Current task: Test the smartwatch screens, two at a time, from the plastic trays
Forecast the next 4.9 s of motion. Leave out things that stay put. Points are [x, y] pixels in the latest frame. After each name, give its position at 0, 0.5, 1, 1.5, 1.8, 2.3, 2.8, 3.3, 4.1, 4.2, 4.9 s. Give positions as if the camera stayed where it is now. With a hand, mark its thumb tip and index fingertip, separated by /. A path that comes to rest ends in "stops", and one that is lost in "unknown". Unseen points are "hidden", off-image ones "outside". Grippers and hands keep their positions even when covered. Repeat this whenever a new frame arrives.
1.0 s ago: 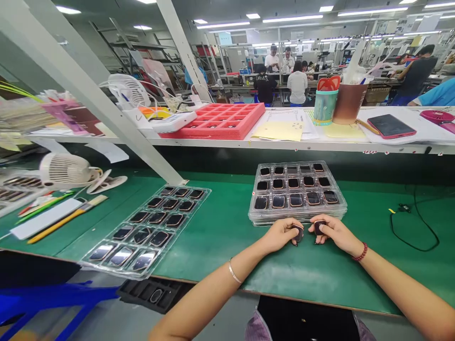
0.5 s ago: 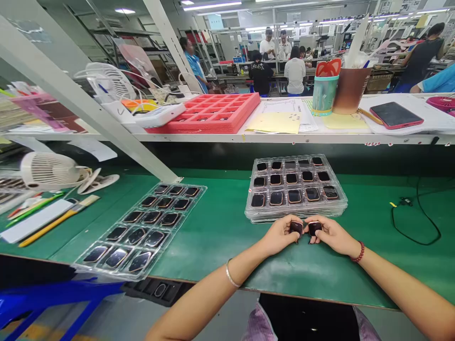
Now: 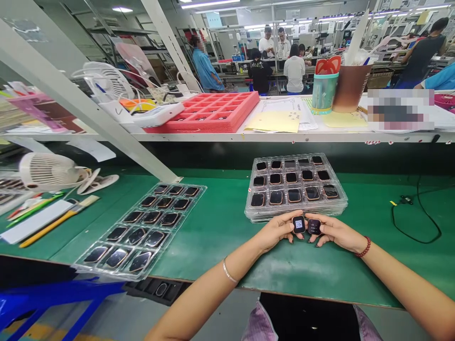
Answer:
black smartwatch body: [299, 224] [301, 228] [301, 229] [302, 229] [297, 228] [293, 220] [290, 162] stops
black smartwatch body: [314, 226] [313, 228] [313, 227] [313, 228] [316, 228] [323, 219] [303, 162] stops
black smartwatch body: [259, 181] [259, 181] [259, 181] [259, 181] [259, 181] [259, 181] [259, 180] [258, 178] [293, 227] [295, 225] [298, 230]
black smartwatch body: [317, 160] [317, 160] [317, 160] [317, 160] [317, 160] [317, 160] [318, 159] [319, 159] [313, 226] stops
left hand: [298, 226]/[304, 212] [300, 234]/[304, 220] [301, 233]/[303, 221] [301, 232]/[303, 221] [302, 237]/[303, 223] [293, 215]/[298, 214] [285, 159]/[285, 156] [262, 182]/[260, 178] [300, 231]/[301, 223] stops
right hand: [318, 227]/[306, 216] [318, 232]/[308, 221] [317, 233]/[307, 222] [316, 231]/[307, 220] [314, 233]/[307, 222] [321, 216]/[315, 216] [304, 157]/[302, 157] [315, 163]/[318, 162] [310, 228]/[306, 223] [311, 230]/[305, 219] [320, 228]/[308, 218]

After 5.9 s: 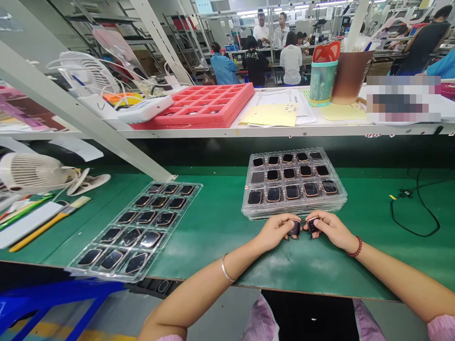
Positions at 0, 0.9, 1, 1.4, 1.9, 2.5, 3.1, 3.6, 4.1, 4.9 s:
left hand: [297, 223]/[301, 221] [298, 228]/[300, 220] [297, 228]/[300, 220] [298, 229]/[301, 220] [298, 232]/[300, 219] [298, 231]/[300, 221] [297, 224]/[303, 222] [298, 231]/[302, 218] stops
right hand: [312, 221]/[307, 221] [310, 225]/[306, 222] [310, 224]/[306, 222] [309, 226]/[305, 222] [312, 228]/[304, 218] [311, 232]/[302, 221] [312, 222]/[305, 223] [311, 228]/[304, 221] stops

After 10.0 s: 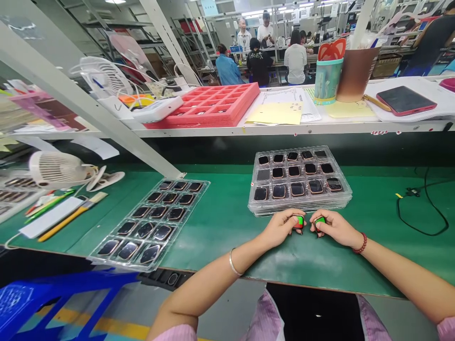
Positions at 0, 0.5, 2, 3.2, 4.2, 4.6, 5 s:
left hand: [300, 217]/[305, 216] [303, 225]/[307, 213] [302, 229]/[307, 212] [303, 235]/[303, 210] [304, 232]/[301, 216] [306, 233]/[304, 218] [305, 238]/[305, 217]
right hand: [314, 225]/[311, 223] [315, 227]/[310, 216] [317, 227]/[308, 215] [320, 235]/[311, 208] [318, 231]/[314, 219] [318, 235]/[313, 224] [320, 236]/[312, 224]

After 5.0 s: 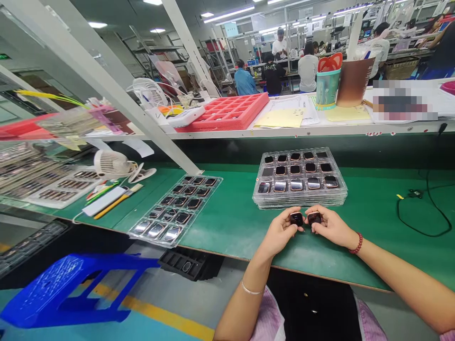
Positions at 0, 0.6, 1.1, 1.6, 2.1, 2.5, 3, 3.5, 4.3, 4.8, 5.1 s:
black smartwatch body: [296, 220] [296, 220] [295, 221] [296, 221] [295, 220] [320, 314] [264, 243] [282, 223] [237, 283] [276, 227] [292, 211]
black smartwatch body: [314, 219] [314, 220] [314, 221] [314, 221] [316, 221] [315, 219] [302, 276] [302, 229] [390, 258] [334, 220] [316, 208]
left hand: [298, 227]/[301, 209] [299, 227]/[302, 212] [298, 228]/[302, 212] [298, 228]/[302, 213] [301, 230]/[298, 208] outside/[350, 328] [260, 266]/[275, 227] [291, 227]/[289, 216] [245, 281]/[270, 231] [268, 252]/[280, 214] [298, 216]/[299, 208]
right hand: [313, 227]/[306, 216] [314, 228]/[305, 218] [313, 224]/[306, 218] [313, 224]/[306, 218] [315, 227]/[307, 219] [313, 221]/[307, 215] [320, 272]/[299, 257] [311, 232]/[298, 217] [362, 259]/[339, 218] unknown

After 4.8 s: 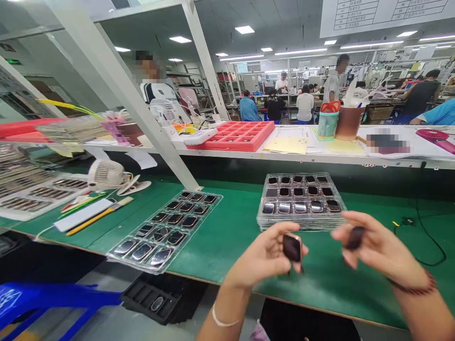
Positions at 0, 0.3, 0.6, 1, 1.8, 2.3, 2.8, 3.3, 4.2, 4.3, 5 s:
black smartwatch body: [291, 248] [299, 233] [297, 233] [295, 232] [301, 233] [300, 234] [297, 230] [285, 223] hidden hidden [271, 190]
black smartwatch body: [344, 243] [324, 231] [322, 232] [319, 233] [315, 236] [315, 237] [316, 231] [323, 230] [322, 178] stops
black smartwatch body: [284, 192] [284, 192] [284, 192] [284, 192] [284, 192] [284, 192] [284, 192] [284, 192] [283, 190] [284, 192] [297, 234]
black smartwatch body: [299, 191] [299, 191] [299, 191] [299, 191] [299, 191] [299, 191] [299, 191] [299, 191] [299, 190] [300, 189] [318, 234]
left hand: [286, 274]/[294, 235] [305, 238]/[306, 231] [302, 240]/[303, 228] [300, 236]/[300, 223] [300, 236]/[301, 225] [299, 236]/[302, 226] [297, 232]/[301, 224] [288, 220]/[289, 216] [287, 193]/[285, 190] [287, 194]/[287, 190] [297, 234]/[305, 227]

